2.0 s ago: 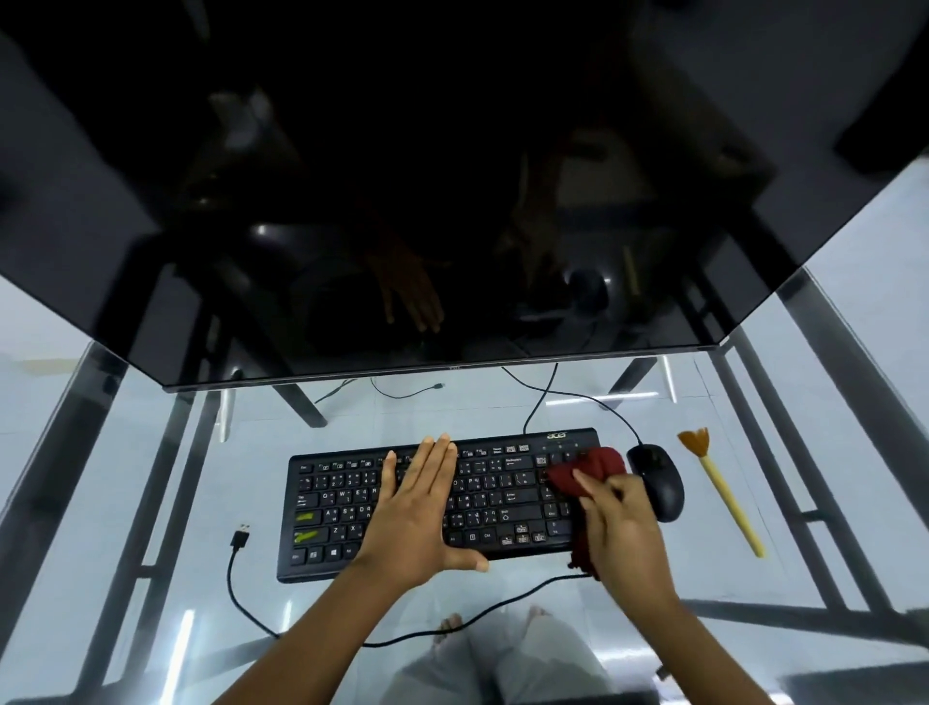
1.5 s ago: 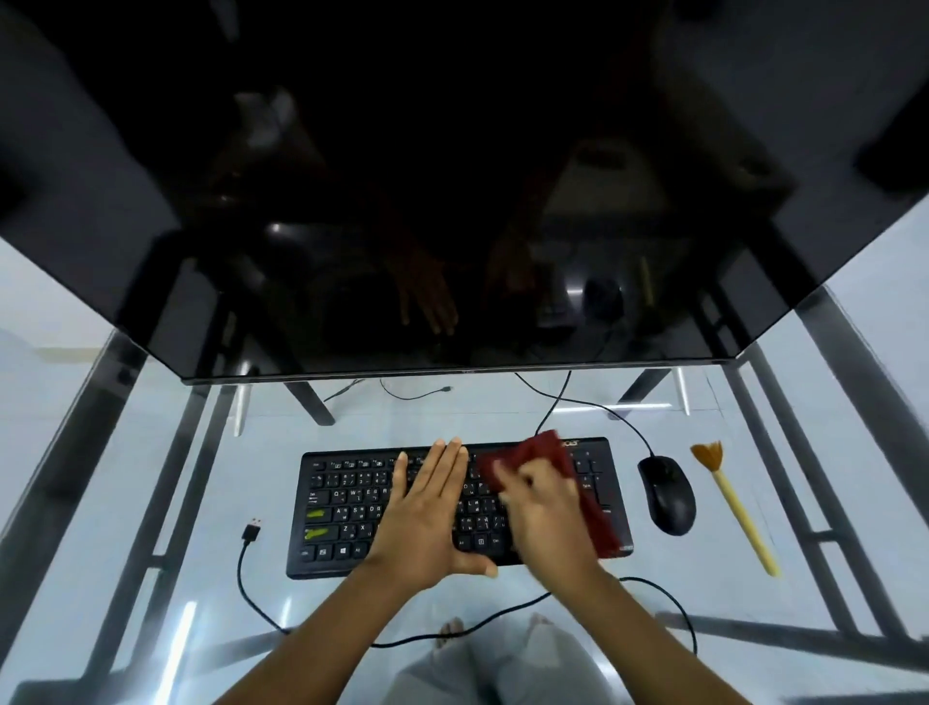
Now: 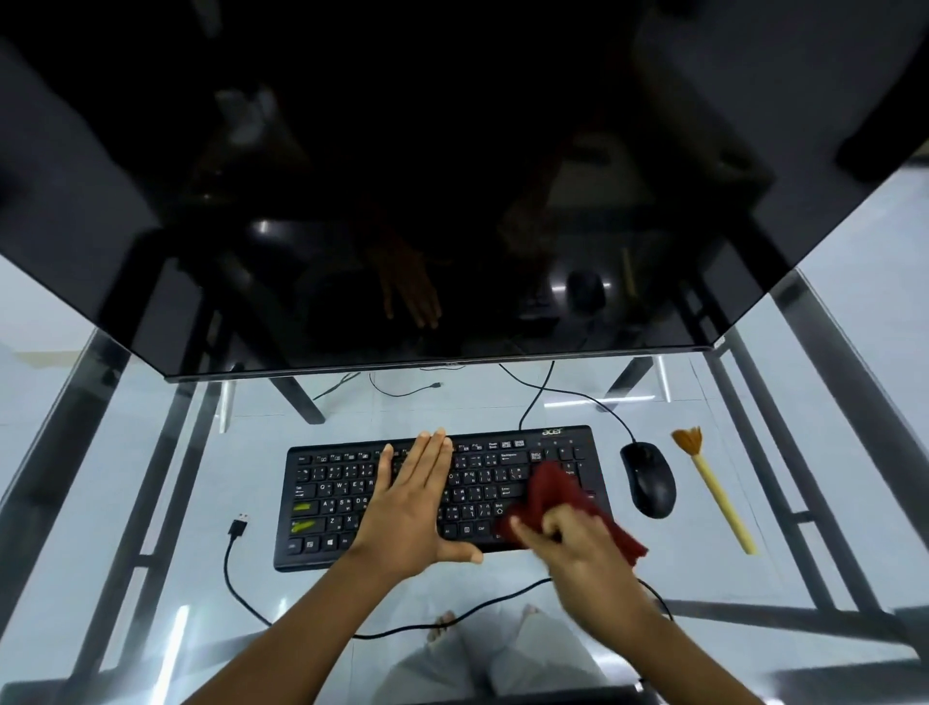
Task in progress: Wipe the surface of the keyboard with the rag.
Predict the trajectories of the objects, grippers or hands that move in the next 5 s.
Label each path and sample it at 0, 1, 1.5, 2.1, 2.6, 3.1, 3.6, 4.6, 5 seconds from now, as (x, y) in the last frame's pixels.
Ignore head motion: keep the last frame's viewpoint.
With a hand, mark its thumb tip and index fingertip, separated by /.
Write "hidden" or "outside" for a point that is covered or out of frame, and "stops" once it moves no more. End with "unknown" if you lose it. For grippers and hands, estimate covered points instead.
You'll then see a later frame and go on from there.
dark red rag: (560, 497) (546, 436) (550, 442) (580, 437) (572, 461) (519, 483) (488, 439) (390, 466) (369, 454)
left hand: (488, 554)/(444, 435) (489, 552)/(439, 430) (488, 554)/(442, 431) (491, 551)/(442, 428) (490, 551)/(440, 428) (469, 559)/(443, 431) (405, 553)/(367, 429) (328, 565)/(284, 441) (326, 563)/(284, 442)
right hand: (558, 565)/(518, 529) (503, 443)/(527, 449) (511, 471)/(500, 446) (559, 442)/(558, 439) (555, 509)/(522, 476) (510, 547)/(477, 518) (472, 479)/(457, 447) (394, 519)/(353, 501) (356, 502)/(332, 485)

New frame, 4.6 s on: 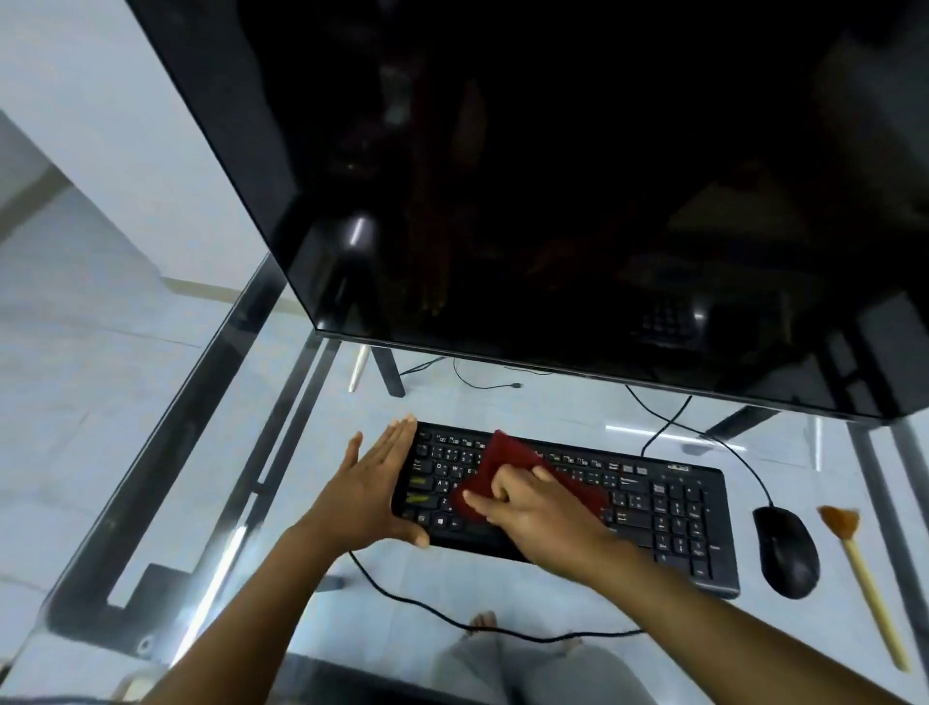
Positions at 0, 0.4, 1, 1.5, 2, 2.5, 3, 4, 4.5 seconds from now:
dark red rag: (508, 464) (489, 447) (477, 435) (439, 434) (497, 430) (454, 464) (543, 495) (491, 443) (473, 433)
right hand: (504, 516)/(468, 488) (471, 490)/(450, 467) (446, 484)/(423, 451) (428, 481)/(411, 481) (484, 460)/(472, 436) (421, 531)/(392, 504) (560, 577)/(495, 538) (463, 444)/(477, 446) (444, 459)/(427, 443)

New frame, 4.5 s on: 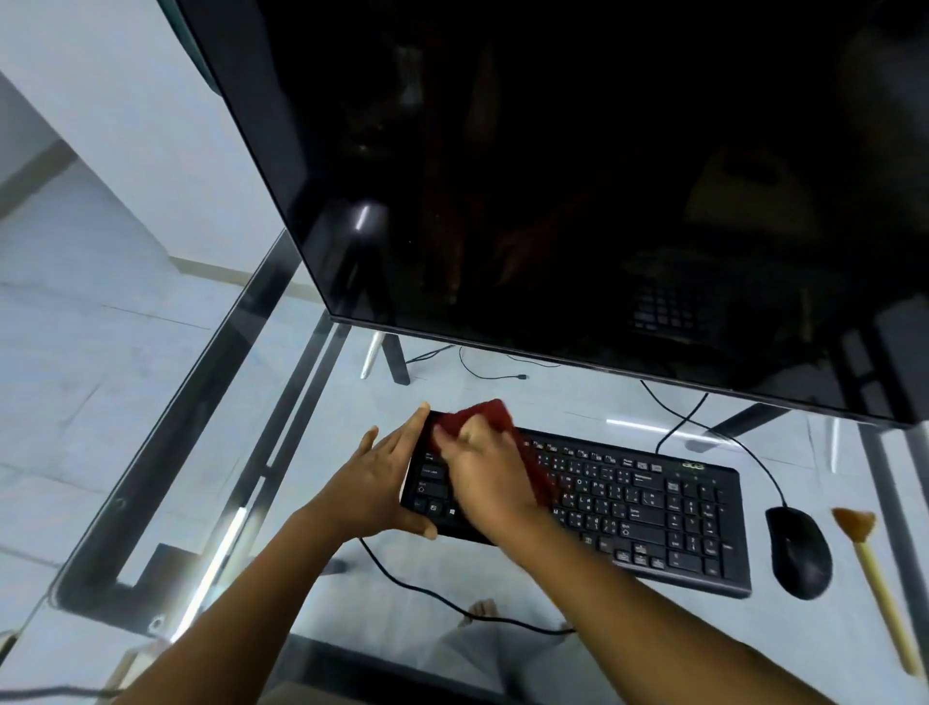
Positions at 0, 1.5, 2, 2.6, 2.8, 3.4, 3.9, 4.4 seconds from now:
dark red rag: (488, 424) (635, 469) (702, 484) (743, 500) (675, 524) (748, 518) (648, 484) (630, 454)
left hand: (444, 534)/(423, 403) (563, 554)/(550, 421) (612, 569)/(598, 437) (614, 572)/(598, 439) (614, 573)/(600, 439) (614, 573)/(600, 440) (606, 580)/(597, 443) (531, 552)/(506, 414)
right hand: (459, 449)/(442, 432) (648, 472)/(627, 437) (701, 495)/(694, 470) (751, 510)/(735, 471) (631, 566)/(637, 554) (730, 550)/(711, 513) (610, 544)/(599, 486) (621, 515)/(606, 452)

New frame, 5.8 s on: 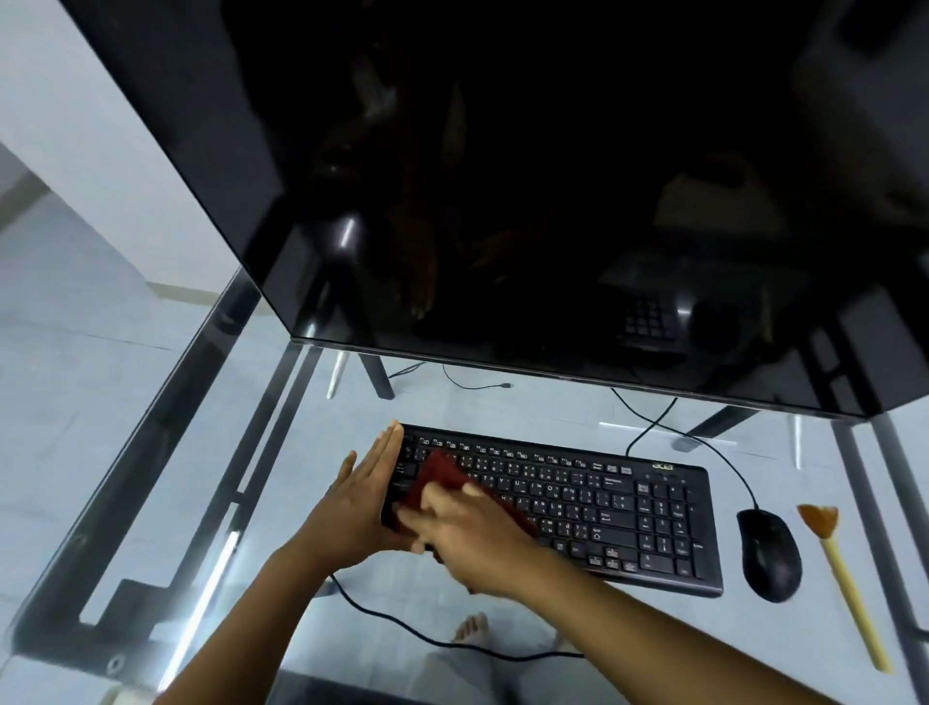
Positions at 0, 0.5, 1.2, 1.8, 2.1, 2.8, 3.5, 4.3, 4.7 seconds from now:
dark red rag: (447, 477) (456, 428) (482, 459) (501, 500) (535, 460) (555, 458) (641, 477) (640, 502) (605, 544)
left hand: (434, 548)/(397, 423) (433, 546)/(391, 417) (433, 546)/(391, 418) (432, 553)/(398, 418) (432, 551)/(396, 418) (431, 546)/(392, 418) (611, 578)/(597, 445) (615, 581)/(597, 446) (628, 570)/(606, 451)
right hand: (440, 535)/(394, 496) (452, 448)/(441, 410) (471, 520)/(441, 484) (498, 585)/(456, 534) (529, 496)/(523, 449) (562, 475)/(535, 433) (624, 527)/(612, 481) (624, 567)/(610, 505) (642, 520)/(632, 478)

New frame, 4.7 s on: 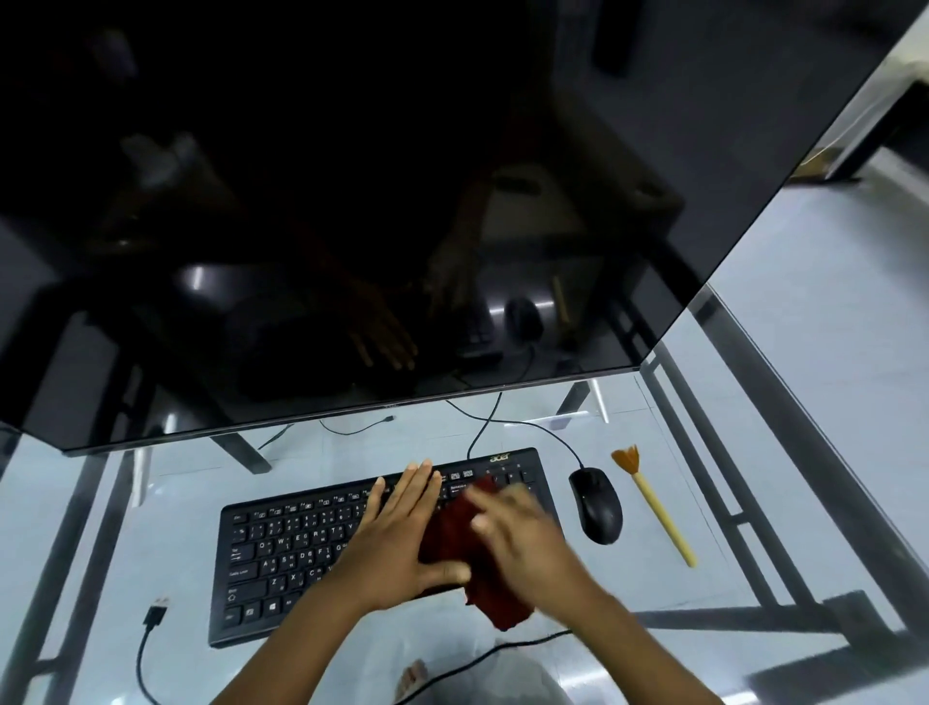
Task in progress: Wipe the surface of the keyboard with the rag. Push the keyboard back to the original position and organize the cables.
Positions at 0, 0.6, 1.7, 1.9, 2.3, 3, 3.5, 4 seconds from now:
dark red rag: (470, 549) (554, 535) (751, 491) (697, 491) stops
black keyboard: (383, 544) (383, 544) (383, 544) (383, 544) (397, 536) (359, 482) (349, 452) (345, 447)
left hand: (472, 571)/(440, 464) (529, 511)/(529, 486) (636, 447)/(621, 396) (509, 463)/(478, 406) (300, 596)/(212, 549) (266, 561)/(194, 503) (255, 517)/(189, 462) (255, 509)/(190, 458)
right hand: (475, 519)/(463, 482) (572, 495)/(566, 489) (688, 451)/(685, 417) (583, 471)/(586, 423) (503, 547)/(529, 466) (462, 507)/(498, 430) (457, 480)/(486, 417) (454, 468)/(482, 413)

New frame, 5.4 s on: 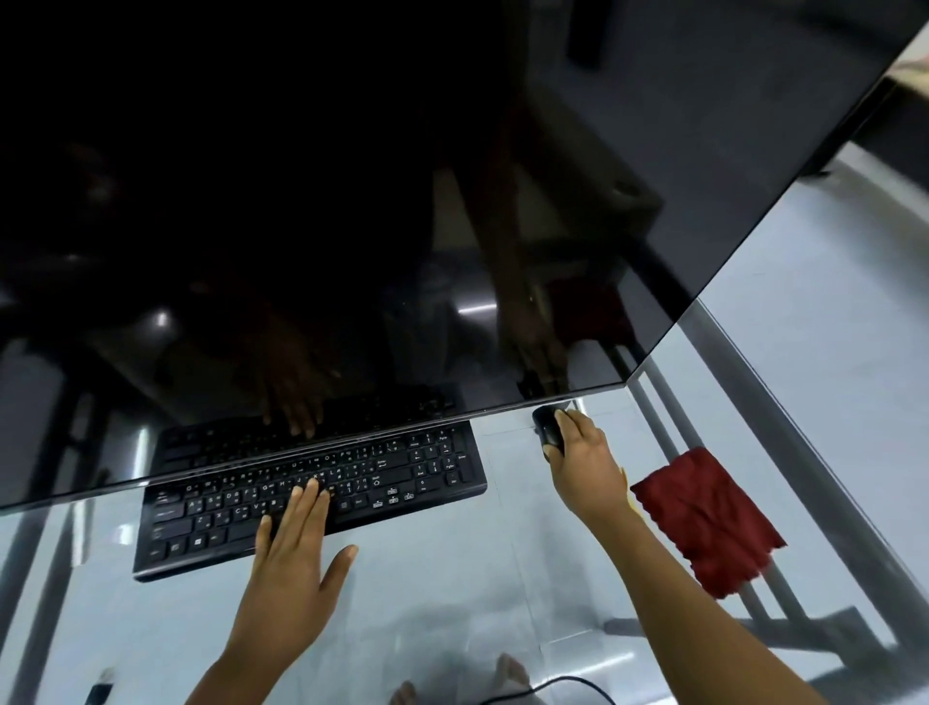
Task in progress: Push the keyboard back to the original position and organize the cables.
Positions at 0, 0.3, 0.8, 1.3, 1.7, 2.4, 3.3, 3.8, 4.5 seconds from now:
black wired mouse: (550, 427) (548, 430) (552, 450) stops
black USB cable: (537, 688) (537, 688) (537, 688) (318, 704) (453, 526) (158, 242) (273, 309) (148, 263) (218, 307)
left hand: (352, 546)/(323, 495) (340, 547)/(316, 493) (128, 702)/(74, 700) (115, 549)/(81, 531) (254, 384)/(316, 422) unknown
right hand: (553, 443)/(561, 412) (551, 445)/(563, 413) (323, 550)/(304, 510) (76, 693)/(78, 625) (231, 445)/(226, 535) (258, 385)/(168, 463) outside/(56, 361) (136, 478)/(128, 543) (265, 339)/(156, 176)

